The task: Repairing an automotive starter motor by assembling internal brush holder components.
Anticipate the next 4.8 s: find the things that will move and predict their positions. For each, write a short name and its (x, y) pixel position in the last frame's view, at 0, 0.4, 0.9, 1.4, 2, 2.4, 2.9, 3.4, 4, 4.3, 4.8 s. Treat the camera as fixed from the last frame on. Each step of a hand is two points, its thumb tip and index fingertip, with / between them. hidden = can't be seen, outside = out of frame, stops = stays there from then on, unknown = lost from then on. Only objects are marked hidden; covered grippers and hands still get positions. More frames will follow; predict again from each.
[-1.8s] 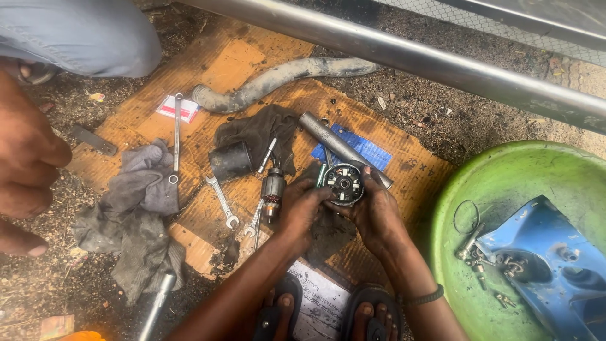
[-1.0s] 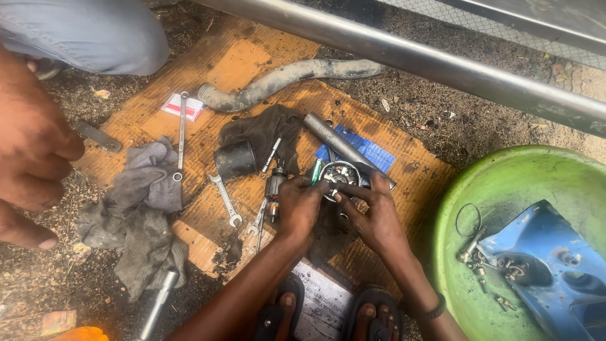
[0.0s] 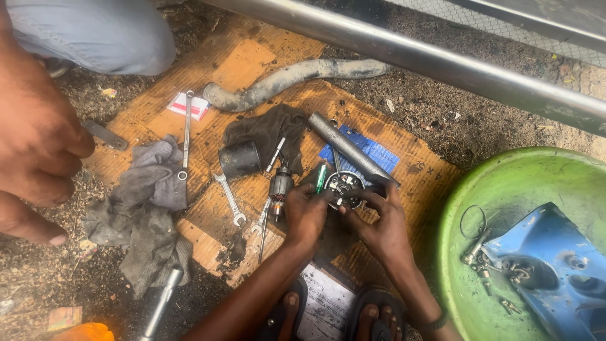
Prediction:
round brush holder end cap: (344, 190) (349, 190) (349, 193) (354, 195) (358, 198) (357, 195) (360, 197) (354, 188) (353, 184) (344, 183) (339, 185)
small green screwdriver: (321, 178) (327, 181) (326, 183) (330, 190) (330, 187) (325, 190) (330, 193) (322, 187) (319, 187) (310, 188) (305, 186)
left hand: (328, 192)/(331, 195) (335, 195)/(335, 193) (334, 197)/(335, 202) (343, 203)/(343, 203) (342, 201)/(343, 201) (347, 204)/(347, 200) (348, 212)/(344, 204) (343, 198)/(342, 193) (340, 192)/(337, 189) (336, 189)/(328, 180) (327, 195)/(317, 185)
right hand: (341, 215)/(349, 197) (338, 213)/(346, 196) (339, 216)/(349, 196) (343, 218)/(354, 202) (347, 225)/(356, 206) (349, 218)/(359, 198) (352, 221)/(360, 204) (349, 211)/(354, 194) (351, 210)/(355, 192) (343, 208)/(347, 189) (341, 211)/(340, 192)

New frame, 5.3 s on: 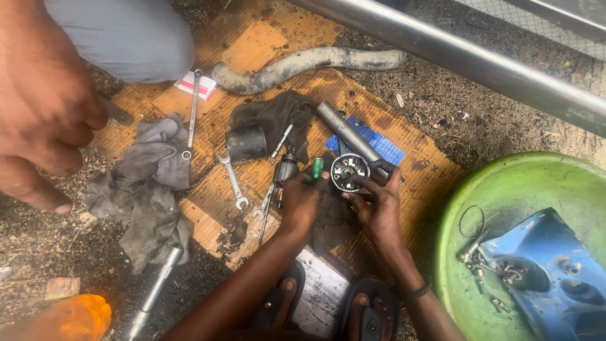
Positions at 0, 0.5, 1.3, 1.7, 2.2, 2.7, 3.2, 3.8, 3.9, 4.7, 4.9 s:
small green screwdriver: (317, 170) (314, 161) (320, 164) (323, 159) (330, 158) (324, 155) (331, 158) (322, 154) stops
left hand: (329, 176)/(327, 182) (322, 162)/(322, 164) (325, 170)/(325, 164) (332, 164)/(333, 160) (336, 166)/(336, 158) (334, 161)/(332, 158) (335, 171)/(339, 164) (332, 161)/(332, 156) stops
right hand: (347, 196)/(350, 177) (344, 197)/(351, 178) (342, 194)/(350, 178) (341, 197)/(355, 163) (344, 195)/(352, 179) (342, 193)/(352, 177) (345, 193)/(352, 177) (342, 191)/(348, 173) (341, 189)/(353, 169) (343, 190)/(355, 161) (347, 192)/(349, 175)

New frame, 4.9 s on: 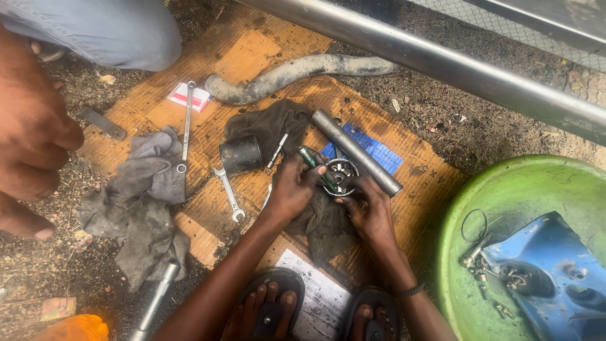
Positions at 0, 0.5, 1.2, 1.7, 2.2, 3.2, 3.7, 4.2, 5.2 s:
round brush holder end cap: (340, 177) (339, 182) (336, 181) (337, 180) (339, 181) (345, 188) (341, 187) stops
small green screwdriver: (314, 165) (316, 167) (311, 164) (312, 164) (319, 165) (319, 182) (304, 171) stops
left hand: (325, 169)/(324, 165) (327, 168)/(326, 166) (322, 164)/(319, 163) (323, 163)/(320, 162) (328, 171)/(320, 171) (329, 187)/(331, 173) (311, 174)/(312, 173) (316, 172)/(313, 169) (317, 172)/(317, 174)
right hand: (344, 201)/(346, 184) (341, 206)/(347, 188) (341, 205)/(345, 188) (339, 205)/(345, 189) (341, 203)/(349, 178) (336, 212)/(354, 164) (336, 213)/(354, 167) (334, 210)/(352, 164) (334, 208)/(345, 187)

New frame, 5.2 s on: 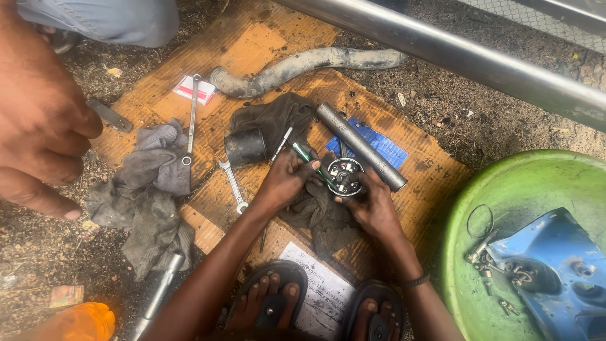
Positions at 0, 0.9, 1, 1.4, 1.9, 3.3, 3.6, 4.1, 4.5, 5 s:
round brush holder end cap: (345, 177) (344, 176) (344, 176) (343, 177) (343, 177) (337, 194) (338, 195) (335, 196) (337, 200) (337, 194)
small green screwdriver: (310, 161) (308, 161) (307, 161) (306, 163) (304, 163) (260, 180) stops
left hand: (320, 164)/(319, 166) (318, 167)/(321, 165) (318, 165)/(318, 163) (318, 163)/(316, 163) (318, 164)/(317, 163) (332, 194)/(327, 191) (331, 191)/(326, 188) (326, 189)/(321, 179) (328, 191)/(331, 182) (327, 194)/(330, 167)
right hand: (336, 201)/(348, 179) (336, 201)/(347, 179) (336, 202)/(348, 177) (336, 203)/(347, 177) (337, 201)/(348, 178) (325, 202)/(347, 173) (325, 199)/(342, 174) (312, 209)/(341, 177) (319, 228)/(333, 180) (330, 223)/(333, 173)

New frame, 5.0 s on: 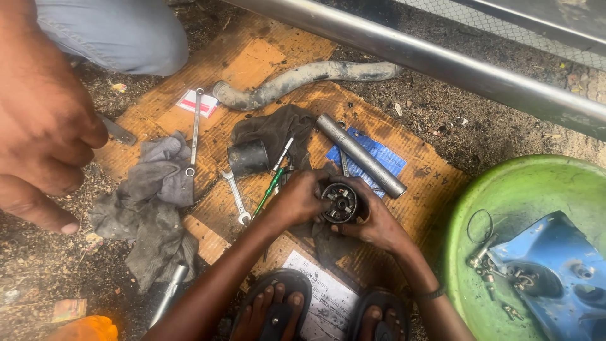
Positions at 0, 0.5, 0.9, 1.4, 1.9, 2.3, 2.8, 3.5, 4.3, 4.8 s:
round brush holder end cap: (339, 203) (343, 192) (342, 187) (344, 190) (344, 189) (339, 177) (336, 178) stops
small green screwdriver: (271, 188) (271, 188) (271, 188) (271, 188) (271, 188) (271, 188) (277, 174) (299, 165) (302, 173) (306, 164)
left hand: (329, 203)/(331, 177) (328, 199)/(328, 192) (333, 193)/(326, 188) (331, 198)/(328, 193) (326, 200)/(324, 195) (311, 190)/(319, 192) (275, 203)/(271, 190) (312, 174)/(309, 173) (314, 185)/(315, 180) (319, 174)/(316, 177)
right hand: (333, 232)/(334, 182) (337, 223)/(347, 171) (333, 218)/(347, 189) (335, 216)/(345, 188) (330, 211)/(345, 190) (323, 193)/(343, 176) (328, 196)/(337, 180) (327, 197)/(335, 180) (331, 199)/(333, 181) (334, 200)/(337, 177)

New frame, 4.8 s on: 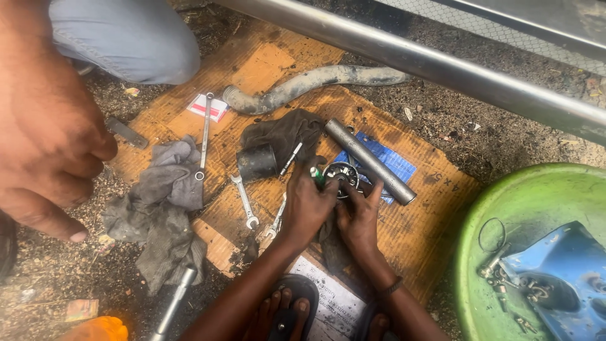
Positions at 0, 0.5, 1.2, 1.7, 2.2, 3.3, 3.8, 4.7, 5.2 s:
round brush holder end cap: (341, 180) (339, 179) (339, 179) (330, 153) (319, 155) (329, 187) stops
small green screwdriver: (317, 175) (306, 167) (307, 159) (279, 125) (265, 127) (296, 153) (293, 149) (287, 151) (291, 155)
starter motor armature: hidden hidden hidden hidden (325, 201) (341, 168) (339, 167) (335, 170) (338, 176)
left hand: (328, 179)/(325, 182) (331, 167)/(332, 164) (334, 168)/(337, 163) (315, 141)/(321, 131) (305, 141)/(310, 135) (329, 172)/(335, 175) (328, 171)/(331, 176) (325, 169)/(324, 177) (325, 171)/(325, 179)
right hand: (342, 205)/(345, 182) (337, 202)/(342, 184) (289, 257)/(297, 247) (282, 206)/(302, 175) (322, 212)/(337, 193) (333, 189)/(338, 153) (332, 190)/(336, 155) (327, 193)/(333, 158) (328, 202)/(337, 152)

